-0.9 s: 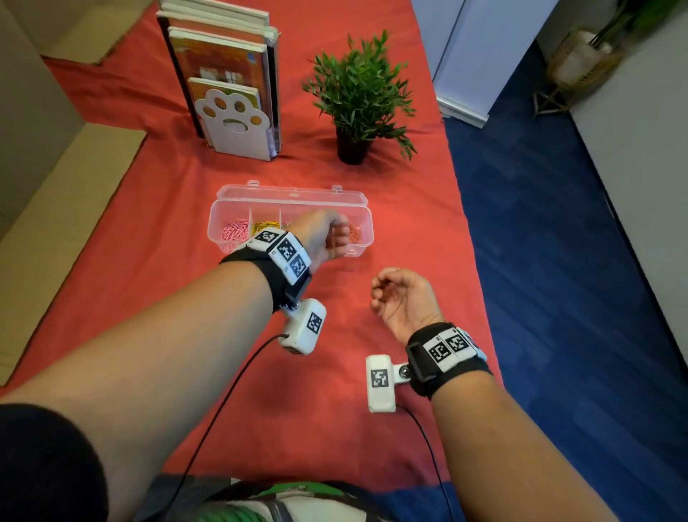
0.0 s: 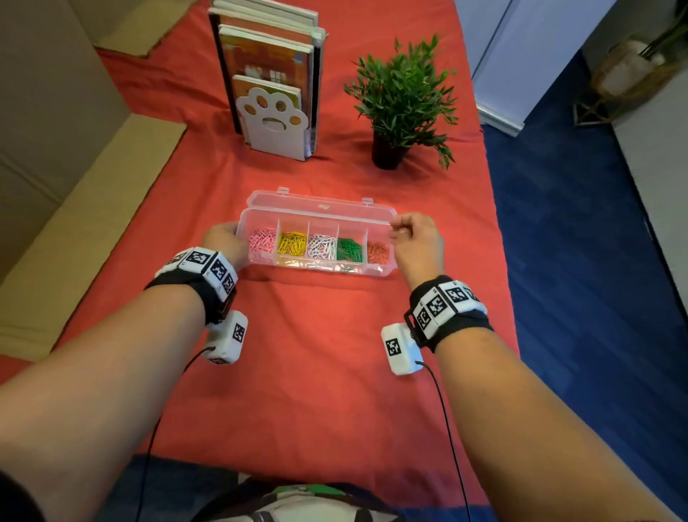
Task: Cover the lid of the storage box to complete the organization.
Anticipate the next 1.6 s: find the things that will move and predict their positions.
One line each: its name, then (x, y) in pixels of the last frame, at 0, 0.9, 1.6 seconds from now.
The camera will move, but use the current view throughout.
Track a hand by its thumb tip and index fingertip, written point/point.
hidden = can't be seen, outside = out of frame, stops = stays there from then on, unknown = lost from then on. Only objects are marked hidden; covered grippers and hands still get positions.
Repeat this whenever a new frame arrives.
left hand: (255, 228)/(257, 241) (219, 219)/(243, 227) (266, 262)/(250, 223)
right hand: (403, 235)/(385, 225) (422, 248)/(407, 229) (366, 275)/(369, 236)

